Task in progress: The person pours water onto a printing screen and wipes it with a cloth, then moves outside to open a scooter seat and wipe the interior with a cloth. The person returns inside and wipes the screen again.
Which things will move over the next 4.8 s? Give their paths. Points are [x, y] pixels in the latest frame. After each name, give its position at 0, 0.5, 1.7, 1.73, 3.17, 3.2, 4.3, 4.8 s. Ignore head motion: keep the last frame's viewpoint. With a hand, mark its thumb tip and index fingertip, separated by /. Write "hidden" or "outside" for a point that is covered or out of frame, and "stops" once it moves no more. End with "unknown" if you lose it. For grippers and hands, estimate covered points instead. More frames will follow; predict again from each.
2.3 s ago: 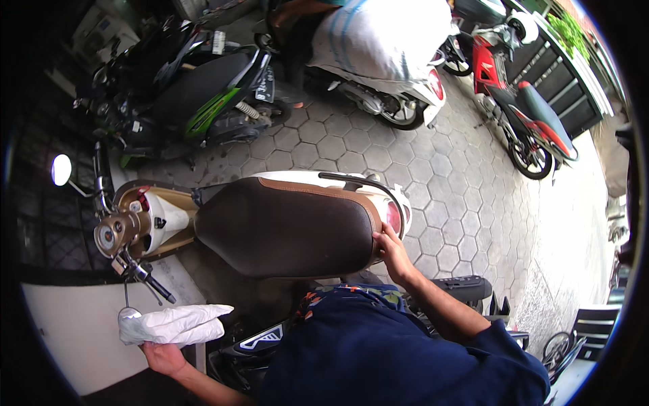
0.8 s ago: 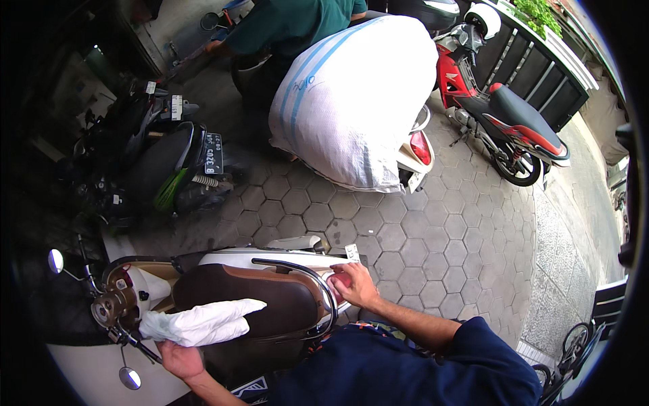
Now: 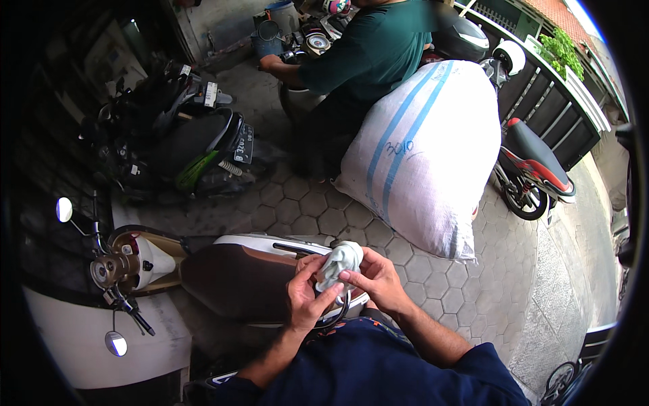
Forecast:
white and pale green cloth: [340, 266] [346, 290] [420, 248] [420, 243] [343, 97] [342, 96] [234, 43] [221, 39]
left hand: [337, 287]/[326, 256] [259, 269]/[257, 264] [263, 281]/[252, 279] [257, 293]/[247, 291] [209, 185]/[220, 189] [214, 174]/[226, 178] [240, 136]/[243, 138] [197, 88]/[199, 90]
right hand: [343, 274]/[342, 251] [353, 300]/[353, 274] [447, 245]/[434, 231] [445, 241]/[433, 226] [351, 84]/[350, 84] [350, 83]/[349, 83] [233, 39]/[233, 40] [220, 36]/[220, 37]

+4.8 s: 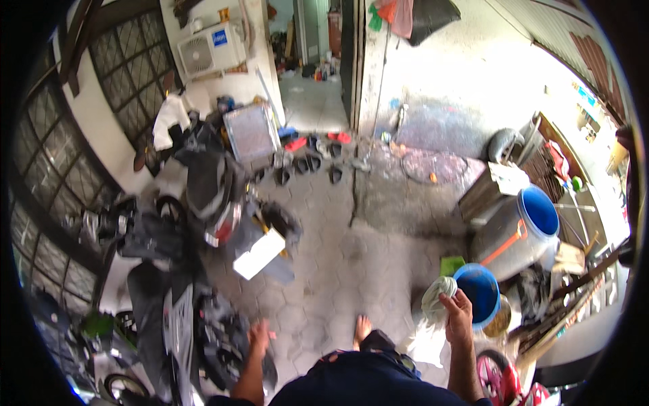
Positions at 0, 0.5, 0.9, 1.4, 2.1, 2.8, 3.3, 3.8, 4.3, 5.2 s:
white and pale green cloth: [432, 319] [367, 117] [351, 78] [327, 47] [307, 34] [275, 32] [266, 34] [264, 36] [256, 35] [247, 32]
small key: hidden hidden hidden hidden [262, 23] outside hidden hidden hidden hidden
left hand: [266, 326]/[271, 329] [295, 259]/[292, 266] [284, 106]/[278, 109] [297, 100]/[296, 104] [265, 24]/[264, 26] outside outside [229, 33]/[228, 29] [242, 55]/[240, 54] [231, 46]/[230, 46]
right hand: [443, 296]/[442, 287] [372, 108]/[370, 108] [351, 71]/[350, 73] [327, 44]/[326, 46] [307, 32]/[305, 33] [274, 30]/[272, 31] [265, 32]/[262, 34] [263, 35]/[262, 37] [257, 34]/[257, 35] [247, 30]/[247, 31]

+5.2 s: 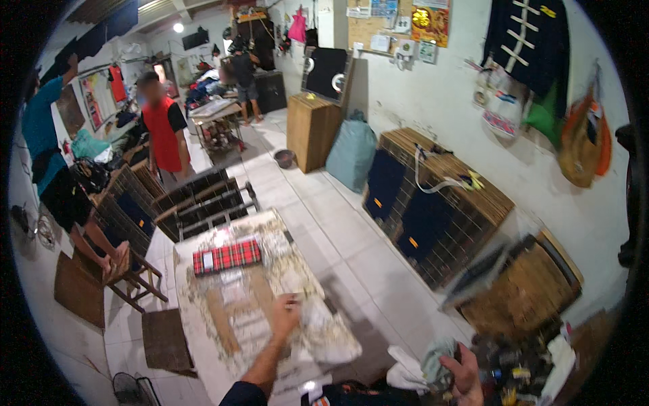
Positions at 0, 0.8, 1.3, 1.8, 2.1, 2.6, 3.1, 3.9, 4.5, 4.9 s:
white and pale green cloth: [426, 367] [359, 143] [308, 104] [264, 88] [256, 83] [233, 74] [225, 102] [222, 109] [224, 105] [218, 108]
left hand: [297, 306]/[295, 295] [338, 222]/[334, 222] [291, 157]/[286, 159] [243, 150]/[241, 153] [221, 126]/[218, 128] [214, 123]/[211, 125] [214, 115]/[210, 117] [214, 113]/[210, 114] [224, 111]/[222, 111] [225, 111]/[222, 111]
right hand: [444, 359]/[444, 346] [363, 135]/[360, 136] [307, 98]/[305, 99] [269, 81]/[269, 81] [260, 76]/[260, 77] [234, 71]/[234, 69] [220, 109]/[217, 109] [219, 114]/[216, 114] [222, 108]/[219, 108] [222, 109]/[220, 110]

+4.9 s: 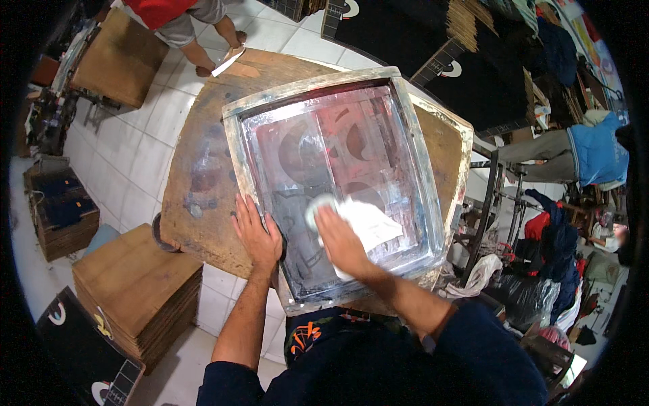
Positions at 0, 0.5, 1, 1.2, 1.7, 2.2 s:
white and pale green cloth: [361, 225] [347, 205] [327, 163] [332, 186] [335, 165] [327, 142]
right hand: [329, 234]/[318, 214] [340, 195]/[327, 172] [330, 141]/[324, 114] [335, 168]/[326, 139] [338, 147]/[334, 129] [340, 123]/[334, 108]

